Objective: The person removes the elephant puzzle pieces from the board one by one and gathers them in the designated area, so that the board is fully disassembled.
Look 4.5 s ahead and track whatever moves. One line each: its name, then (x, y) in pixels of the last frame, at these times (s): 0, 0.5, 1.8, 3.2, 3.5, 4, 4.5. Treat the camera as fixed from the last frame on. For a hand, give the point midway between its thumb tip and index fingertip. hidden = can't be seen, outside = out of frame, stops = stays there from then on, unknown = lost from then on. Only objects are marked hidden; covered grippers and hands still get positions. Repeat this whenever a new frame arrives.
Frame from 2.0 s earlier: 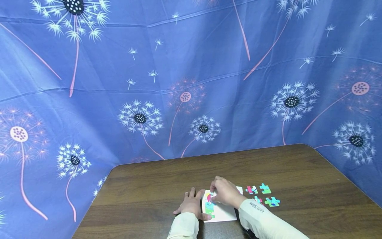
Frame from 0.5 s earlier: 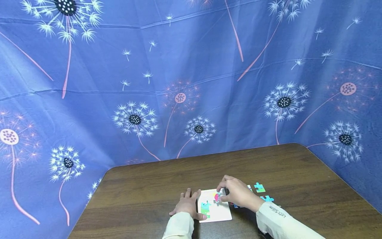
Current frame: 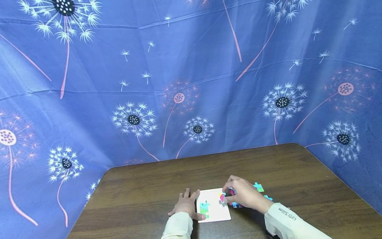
yellow and red puzzle piece: (222, 198) (229, 201) (239, 213) (241, 217) stops
right hand: (227, 201) (234, 204) (246, 217) (245, 217) (240, 212) (231, 207) (222, 206)

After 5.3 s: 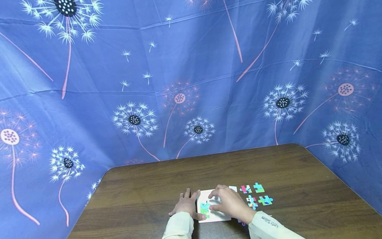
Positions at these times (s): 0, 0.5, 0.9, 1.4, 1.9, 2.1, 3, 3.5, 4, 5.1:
blue and white puzzle piece: (205, 206) (205, 206) (205, 206) (205, 205) (205, 201) (205, 201) (208, 200) (209, 200) (211, 199) (221, 199)
right hand: (213, 207) (210, 208) (210, 209) (211, 206) (212, 202) (213, 201) (213, 203) (214, 203) (216, 202) (226, 202)

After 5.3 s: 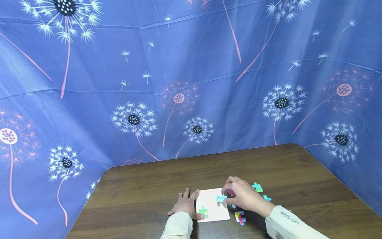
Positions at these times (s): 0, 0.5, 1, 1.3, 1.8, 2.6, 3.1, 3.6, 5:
blue and white puzzle piece: (221, 199) (230, 199) (238, 203) (243, 206) (250, 211) (255, 216) stops
right hand: (226, 202) (236, 202) (244, 207) (249, 210) (256, 216) (262, 222) (262, 222) (255, 213) (221, 211)

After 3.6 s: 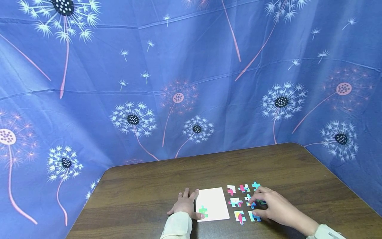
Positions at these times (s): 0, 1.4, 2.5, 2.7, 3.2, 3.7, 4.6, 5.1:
green puzzle piece: (204, 212) (204, 212) (203, 211) (203, 211) (206, 209) (207, 209) (215, 207) (221, 205)
right hand: (255, 213) (221, 211) (209, 216) (209, 215) (213, 213) (213, 215) (221, 212) (227, 211)

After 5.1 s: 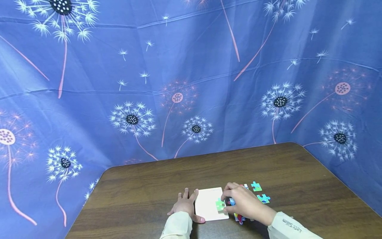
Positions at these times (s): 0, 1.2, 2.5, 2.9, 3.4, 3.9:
green puzzle piece: (220, 205) (239, 205) (261, 210) (266, 212) (269, 214) (269, 214)
right hand: (227, 210) (245, 210) (268, 215) (274, 216) (277, 218) (277, 218)

